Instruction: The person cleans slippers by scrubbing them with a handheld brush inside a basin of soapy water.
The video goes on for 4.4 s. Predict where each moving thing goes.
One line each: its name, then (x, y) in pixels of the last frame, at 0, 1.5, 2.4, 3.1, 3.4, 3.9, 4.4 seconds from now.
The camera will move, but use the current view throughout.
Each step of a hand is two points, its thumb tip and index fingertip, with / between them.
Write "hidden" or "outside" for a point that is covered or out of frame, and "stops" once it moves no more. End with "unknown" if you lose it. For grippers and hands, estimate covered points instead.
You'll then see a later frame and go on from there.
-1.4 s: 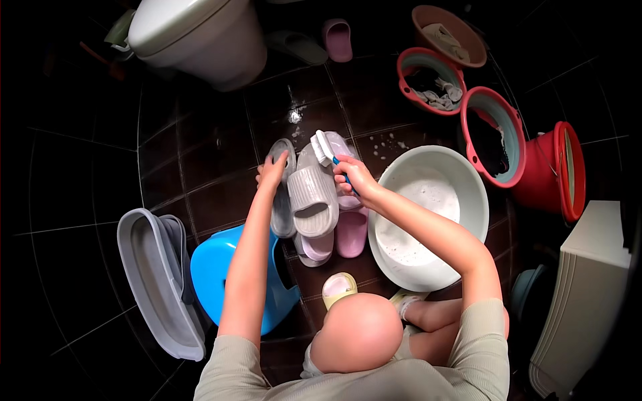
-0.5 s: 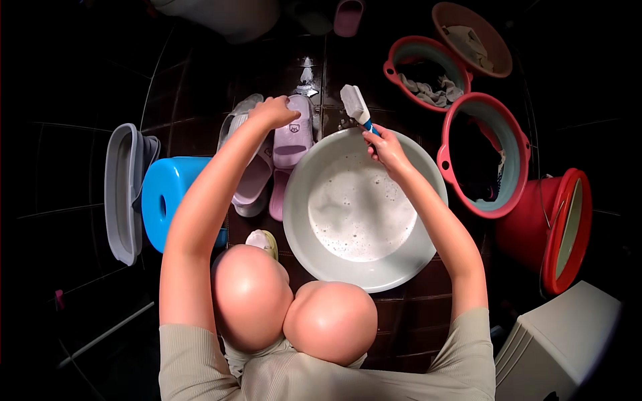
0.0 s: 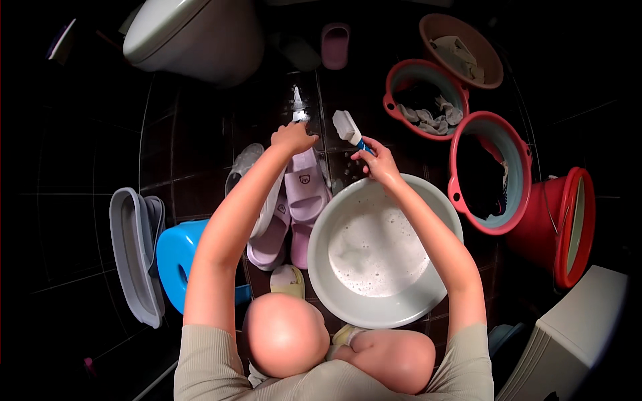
white scrub brush with blue handle: (351, 133) (337, 81) (349, 136) (406, 140) (435, 179) (438, 239) (399, 235)
pink slipper with bear face: (335, 46) (331, 55) (337, 125) (356, 112) (397, 168) (382, 240) (369, 233)
left hand: (316, 141)/(304, 126) (313, 124)/(312, 103) (334, 126)/(319, 116) (334, 107)/(332, 68) (369, 163)/(389, 113) (359, 237)/(378, 197) (353, 241)/(355, 223)
right hand: (359, 152)/(359, 139) (343, 90)/(345, 86) (362, 152)/(361, 143) (414, 166)/(415, 156) (439, 196)/(431, 190) (438, 262)/(444, 261) (393, 256)/(401, 251)

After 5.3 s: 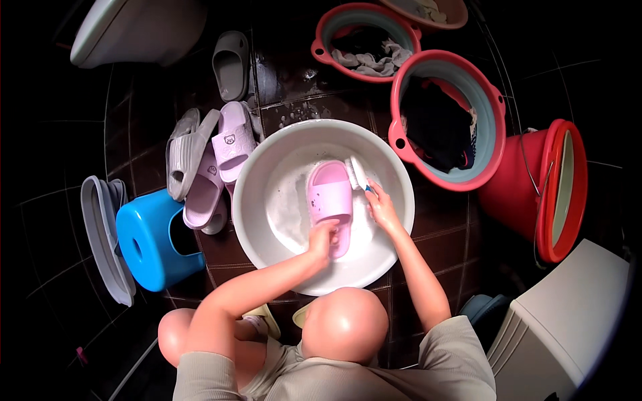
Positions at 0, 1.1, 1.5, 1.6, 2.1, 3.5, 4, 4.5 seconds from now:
white scrub brush with blue handle: (361, 177) (337, 194) (344, 197) (329, 213) (329, 210) (331, 186) (333, 200) (328, 216)
pink slipper with bear face: (330, 206) (318, 207) (315, 205) (312, 205) (308, 205) (318, 200) (321, 199) (309, 200)
left hand: (334, 226)/(336, 226) (315, 189)/(335, 181) (321, 191)/(340, 180) (317, 190)/(337, 176) (308, 190)/(329, 174) (310, 187)/(325, 180) (308, 188)/(330, 180) (299, 189)/(323, 181)
right hand: (365, 193)/(367, 183) (340, 223)/(341, 199) (345, 229)/(346, 205) (337, 242)/(335, 219) (335, 243)/(336, 218) (333, 219)/(334, 196) (337, 231)/(336, 205) (330, 246)/(325, 224)

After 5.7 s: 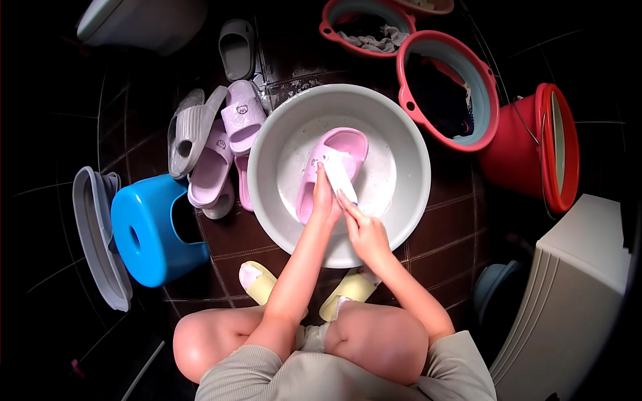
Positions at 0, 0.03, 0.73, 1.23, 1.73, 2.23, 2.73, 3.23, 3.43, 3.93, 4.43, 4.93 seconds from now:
white scrub brush with blue handle: (340, 181) (344, 176) (372, 156) (348, 155) (338, 162) (325, 171) (349, 146) (348, 177) (356, 154) (362, 155) (342, 161) (334, 183)
pink slipper with bear face: (327, 172) (328, 173) (326, 167) (312, 163) (324, 169) (326, 168) (329, 176) (330, 176) (337, 179) (331, 175) stops
left hand: (319, 161)/(336, 158) (319, 162)/(337, 157) (304, 160)/(316, 156) (333, 152)/(335, 163) (315, 155)/(332, 153) (308, 159)/(328, 154) (312, 160)/(332, 153) (311, 162)/(330, 154) (315, 162)/(335, 156) (329, 147)/(334, 149) stops
right hand: (351, 211)/(344, 187) (353, 205)/(347, 180) (373, 175)/(383, 153) (347, 176)/(352, 154) (343, 185)/(337, 164) (338, 191)/(331, 167) (349, 180)/(347, 155) (351, 201)/(351, 176) (353, 179)/(356, 154) (363, 189)/(356, 167) (347, 191)/(340, 170) (343, 203)/(335, 183)

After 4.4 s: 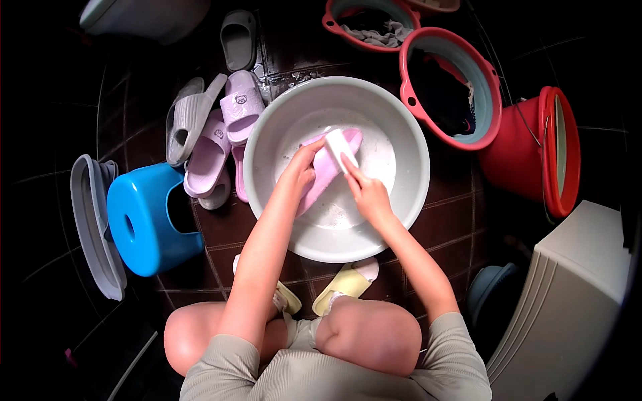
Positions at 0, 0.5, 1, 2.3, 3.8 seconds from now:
white scrub brush with blue handle: (342, 153) (332, 175) (335, 172) (327, 197) (349, 157)
pink slipper with bear face: (325, 169) (329, 166) (327, 166) (328, 162) (336, 159)
right hand: (346, 184)/(339, 162) (342, 196)/(334, 175) (346, 196)/(341, 173) (344, 213)/(330, 199) (352, 185)/(351, 159)

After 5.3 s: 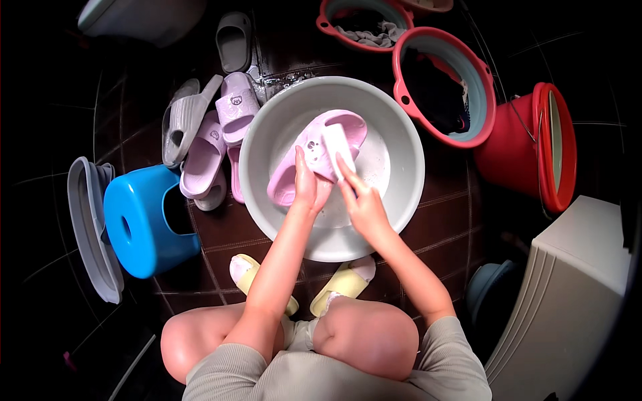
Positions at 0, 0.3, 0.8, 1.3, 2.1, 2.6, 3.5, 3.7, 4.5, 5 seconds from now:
white scrub brush with blue handle: (339, 151) (330, 163) (354, 139) (353, 131) (349, 144) (342, 135) (342, 122) (320, 138) (339, 178) (358, 153)
pink slipper with bear face: (316, 157) (317, 154) (313, 162) (315, 161) (329, 178) (329, 174) (336, 171) (338, 168) (329, 143) (346, 143)
left hand: (299, 144)/(324, 134) (312, 144)/(333, 138) (346, 169)/(343, 156) (340, 166)/(340, 158) (322, 165)/(318, 171) (322, 202)/(306, 160) (315, 162)/(350, 168) (312, 161)/(346, 163) (323, 158)/(350, 156) (331, 163)/(355, 158)
right hand: (346, 181)/(344, 155) (341, 186)/(336, 159) (360, 166)/(358, 140) (339, 170)/(335, 144) (333, 180)/(343, 147) (342, 171)/(337, 148) (359, 159)/(346, 148) (349, 169)/(336, 163) (345, 200)/(343, 174) (353, 177)/(353, 148)

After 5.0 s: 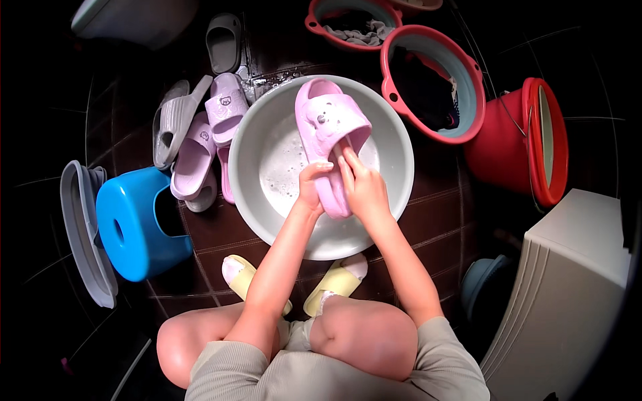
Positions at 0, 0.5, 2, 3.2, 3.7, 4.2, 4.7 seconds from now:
white scrub brush with blue handle: (341, 152) (317, 175) (322, 166) (325, 158) (327, 181) (338, 156) (329, 184)
pink slipper with bear face: (329, 143) (300, 142) (318, 152) (317, 142) (308, 140) (321, 147) (305, 143)
left hand: (315, 163)/(339, 158) (298, 164)/(328, 150) (298, 156)/(327, 150) (303, 152)/(330, 145) (302, 160)/(329, 151) (309, 166)/(335, 151) (300, 165)/(324, 151)
right hand: (337, 176)/(336, 148) (324, 199)/(316, 172) (328, 179)/(320, 162) (334, 182)/(329, 153) (337, 210)/(329, 182) (343, 193)/(334, 164) (342, 206)/(333, 184)

